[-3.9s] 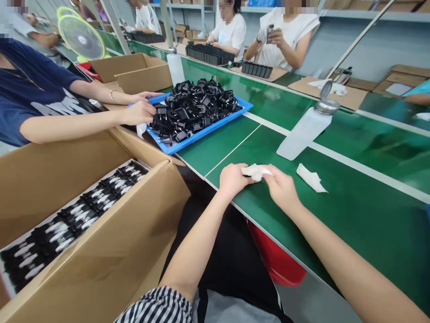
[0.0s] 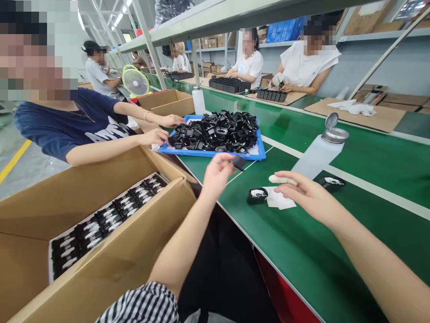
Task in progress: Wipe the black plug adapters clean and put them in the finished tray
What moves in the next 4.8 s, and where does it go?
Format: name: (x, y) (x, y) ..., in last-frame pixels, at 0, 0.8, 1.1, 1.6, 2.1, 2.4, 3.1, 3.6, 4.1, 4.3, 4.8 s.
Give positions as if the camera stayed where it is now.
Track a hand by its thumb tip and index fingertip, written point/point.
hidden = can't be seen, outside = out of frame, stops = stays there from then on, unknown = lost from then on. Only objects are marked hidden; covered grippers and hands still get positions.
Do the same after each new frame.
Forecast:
black adapter body: (257, 196) (261, 195) (258, 194) (261, 197) (252, 199) (252, 198) (264, 173) stops
black pronged adapter cover: (239, 162) (261, 189) (259, 189) (261, 191) (253, 194) (253, 192) (267, 167) stops
black adapter body: (332, 182) (332, 182) (332, 182) (332, 182) (332, 182) (332, 182) (334, 183) (265, 203) (261, 203) (258, 202) (261, 202)
white wiping cloth: (280, 197) (280, 197) (280, 197) (280, 197) (280, 197) (280, 197) (280, 197) (280, 197) (283, 191) (263, 191) (285, 201)
left hand: (230, 161)/(231, 156) (257, 197)/(258, 186) (256, 200)/(252, 194) (258, 201)/(252, 196) (248, 203)/(247, 191) (246, 204)/(241, 195) (260, 182)/(255, 169) (241, 203)/(241, 198) (269, 213)/(264, 198) (265, 210)/(260, 200) (267, 212)/(260, 201)
right hand: (279, 187)/(272, 176) (260, 197)/(255, 184) (261, 200)/(257, 191) (262, 197)/(254, 190) (252, 202)/(249, 193) (252, 203)/(252, 195) (335, 187)/(329, 176) (263, 206)/(259, 193) (284, 188)/(293, 191) (265, 190)/(266, 189) (288, 193)/(284, 192)

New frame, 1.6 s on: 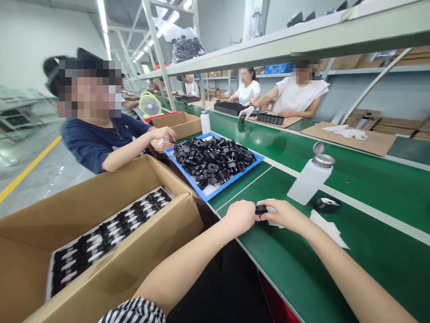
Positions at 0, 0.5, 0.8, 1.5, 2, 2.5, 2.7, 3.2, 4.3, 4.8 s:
black adapter body: (261, 214) (253, 217) (253, 216) (264, 192) stops
black pronged adapter cover: (261, 209) (253, 211) (254, 209) (266, 186) stops
black adapter body: (328, 205) (328, 205) (328, 205) (329, 203) (264, 221) (261, 220) (258, 220) (261, 220) stops
white wiping cloth: (275, 220) (275, 220) (275, 220) (275, 220) (275, 220) (280, 209) (261, 209) (282, 219) hidden (286, 225)
left hand: (258, 218)/(252, 213) (248, 220)/(248, 208) (246, 221)/(242, 212) (259, 200)/(255, 187) (242, 220)/(242, 215) (268, 230)/(263, 216) (264, 227)/(260, 217) (267, 229)/(260, 219) (267, 230)/(260, 218) (208, 183)/(206, 178)
right hand: (261, 214)/(254, 207) (252, 219)/(249, 210) (253, 220)/(252, 212) (329, 207)/(323, 196) (262, 223)/(259, 211) (282, 206)/(291, 209) (264, 208)/(265, 207) (285, 212)/(283, 210) unknown

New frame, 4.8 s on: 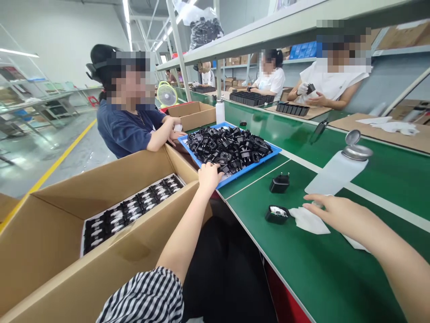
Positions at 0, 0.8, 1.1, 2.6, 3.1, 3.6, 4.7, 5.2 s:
black adapter body: (277, 214) (279, 214) (279, 213) (286, 214) (286, 214) (284, 214) hidden hidden
left hand: (221, 171)/(219, 166) (275, 216)/(274, 201) (279, 218)/(279, 205) (282, 219)/(273, 213) (277, 219)/(276, 209) (277, 213)/(274, 204) unknown
right hand: (309, 200)/(306, 198) (286, 210)/(282, 207) (286, 213)/(278, 202) unknown

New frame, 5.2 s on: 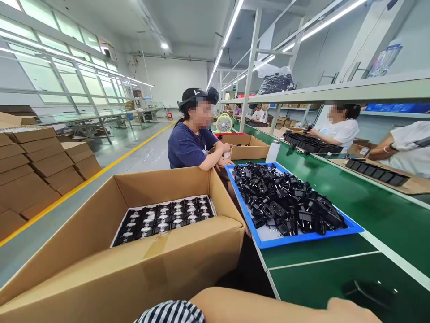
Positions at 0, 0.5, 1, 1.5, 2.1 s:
black adapter body: hidden outside (375, 314) hidden hidden
black pronged adapter cover: hidden outside (381, 305) hidden hidden

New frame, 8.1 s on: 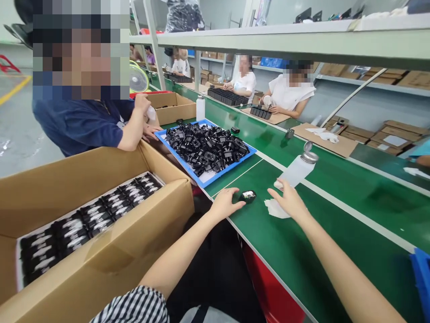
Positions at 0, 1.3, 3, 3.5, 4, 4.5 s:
black adapter body: (235, 130) (235, 130) (235, 130) (277, 150) (270, 165) (260, 185)
black pronged adapter cover: hidden hidden (196, 170) (193, 201) (212, 198) (244, 185)
white wiping cloth: (276, 208) (244, 185) (274, 198) (274, 198) (274, 198) hidden
left hand: (244, 202)/(240, 191) (246, 202)/(243, 195) (194, 172)/(192, 168) (199, 200)/(186, 190) (209, 191)/(209, 186) (246, 186)/(241, 180)
right hand: (265, 192)/(271, 183) (243, 183)/(245, 186) unknown

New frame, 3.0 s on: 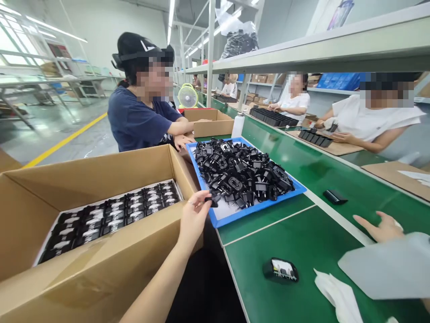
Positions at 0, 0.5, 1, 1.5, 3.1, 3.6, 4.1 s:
black adapter body: (335, 196) (363, 211) (361, 250) outside hidden hidden hidden
black pronged adapter cover: (211, 200) (194, 247) (219, 259) (280, 258) (293, 256) (285, 258) (287, 260)
left hand: (208, 202)/(207, 195) (201, 251)/(191, 223) (217, 247)/(220, 233) (286, 266)/(275, 244) unknown

